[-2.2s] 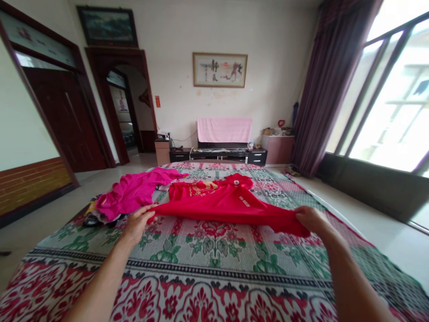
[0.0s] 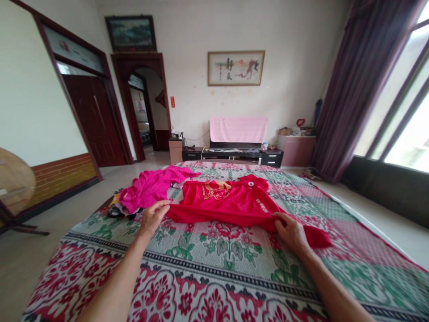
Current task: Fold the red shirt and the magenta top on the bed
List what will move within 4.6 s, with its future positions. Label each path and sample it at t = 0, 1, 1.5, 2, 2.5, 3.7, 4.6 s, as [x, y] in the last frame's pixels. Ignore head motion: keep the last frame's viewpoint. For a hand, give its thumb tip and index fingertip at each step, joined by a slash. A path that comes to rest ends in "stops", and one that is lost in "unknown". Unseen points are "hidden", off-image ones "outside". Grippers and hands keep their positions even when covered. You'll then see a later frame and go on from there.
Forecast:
red printed T-shirt: [227, 204] [224, 206] [221, 206] [228, 189] [227, 169] [238, 147] [234, 225]
left hand: [168, 207]/[170, 204] [150, 204]/[152, 208] [161, 219]/[163, 213] [172, 170]/[170, 171] [167, 146]/[167, 143] [140, 104]/[137, 99] [187, 167]/[185, 162]
right hand: [277, 220]/[271, 215] [262, 229]/[257, 232] [271, 220]/[263, 219] [293, 181]/[290, 182] [297, 152]/[290, 153] [396, 78]/[379, 70] [278, 152]/[277, 149]

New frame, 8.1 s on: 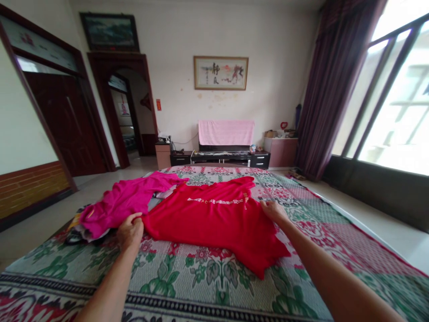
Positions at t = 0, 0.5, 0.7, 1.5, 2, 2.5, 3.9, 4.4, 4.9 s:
red printed T-shirt: [211, 217] [222, 212] [221, 212] [217, 212] [217, 215] [218, 215] [218, 215] [217, 214] [213, 206]
right hand: [262, 203]/[264, 212] [289, 206]/[288, 209] [291, 210]/[290, 207] [260, 240]/[255, 243] [278, 228]/[279, 235] [283, 221]/[287, 227] [277, 250]/[268, 250] [267, 249]/[264, 239] [280, 226]/[272, 220]

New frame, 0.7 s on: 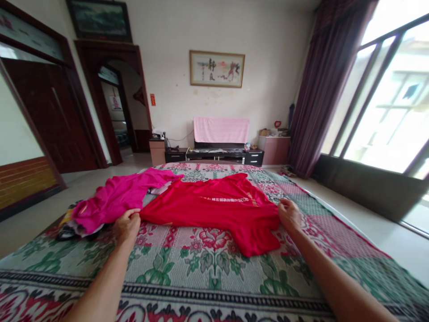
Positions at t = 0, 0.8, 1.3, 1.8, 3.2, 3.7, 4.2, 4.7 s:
red printed T-shirt: [214, 207] [211, 207] [211, 210] [212, 210] [211, 210] [211, 209] [207, 201] [220, 228]
left hand: [135, 215]/[138, 211] [136, 215]/[138, 211] [136, 215]/[138, 211] [136, 215]/[138, 212] [135, 214]/[138, 211] [135, 214]/[137, 211] [138, 210]/[140, 207] [131, 205]/[134, 203]
right hand: [280, 204]/[280, 201] [251, 231]/[246, 234] [267, 221]/[268, 227] [273, 214]/[276, 220] [266, 240]/[258, 240] [257, 240]/[254, 231] [269, 219]/[263, 213] [318, 232]/[309, 231]

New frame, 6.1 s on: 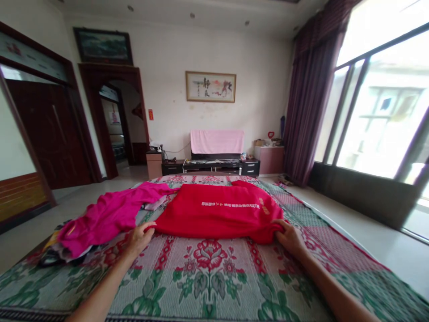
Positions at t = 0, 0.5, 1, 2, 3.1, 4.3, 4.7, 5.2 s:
red printed T-shirt: [218, 213] [215, 213] [215, 216] [221, 223] [224, 223] [218, 224] [224, 226] [225, 228]
left hand: [151, 228]/[156, 224] [147, 229]/[149, 226] [144, 230]/[147, 228] [144, 231]/[146, 229] [144, 231]/[146, 228] [134, 247]/[140, 248] [134, 249]/[143, 247] [135, 248]/[142, 245]
right hand: [277, 230]/[271, 223] [280, 230]/[275, 225] [283, 235]/[278, 230] [301, 246]/[299, 249] [283, 248]/[298, 262] [277, 294]/[276, 286] [280, 300]/[272, 294] [292, 281]/[295, 282]

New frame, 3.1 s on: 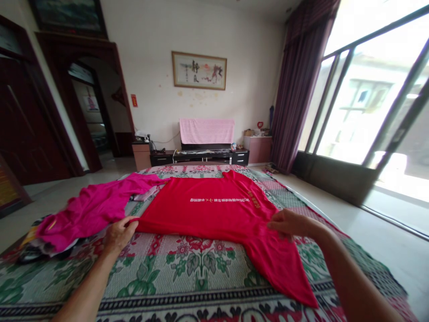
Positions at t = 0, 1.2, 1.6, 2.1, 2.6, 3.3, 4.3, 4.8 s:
red printed T-shirt: [214, 209] [209, 210] [215, 212] [216, 213] [212, 210] [206, 198] [209, 199] [209, 200]
left hand: [135, 221]/[137, 219] [126, 237]/[131, 238] [126, 239]/[135, 236] [126, 238]/[134, 235] [127, 233]/[132, 235] [144, 216]/[146, 208] [143, 209]/[140, 207] [137, 212]/[140, 210]
right hand: [267, 227]/[280, 238] [261, 265]/[260, 259] [264, 269]/[257, 266] [275, 254]/[277, 254] [275, 250]/[275, 257] [260, 201]/[261, 199] [267, 206]/[272, 202] [273, 206]/[276, 202]

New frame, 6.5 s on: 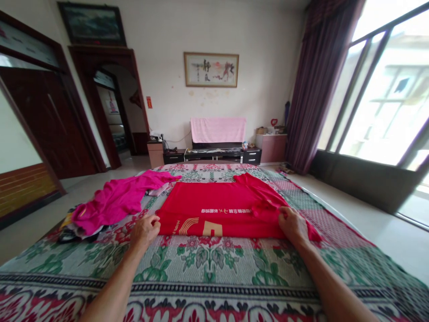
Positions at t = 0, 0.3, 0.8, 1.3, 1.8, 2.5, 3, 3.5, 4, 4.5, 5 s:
left hand: [155, 222]/[158, 220] [157, 212]/[159, 210] [164, 212]/[163, 207] [158, 207]/[158, 208] [160, 209]/[159, 208] [166, 205]/[166, 204] [182, 216]/[172, 208] stops
right hand: [281, 213]/[278, 209] [260, 211]/[260, 209] [252, 210]/[257, 213] [254, 206]/[255, 208] [252, 204]/[253, 205] [244, 204]/[244, 206] [237, 212]/[235, 213] [260, 202]/[264, 195] [257, 199]/[257, 201] [256, 197]/[255, 191] [247, 200]/[246, 200]

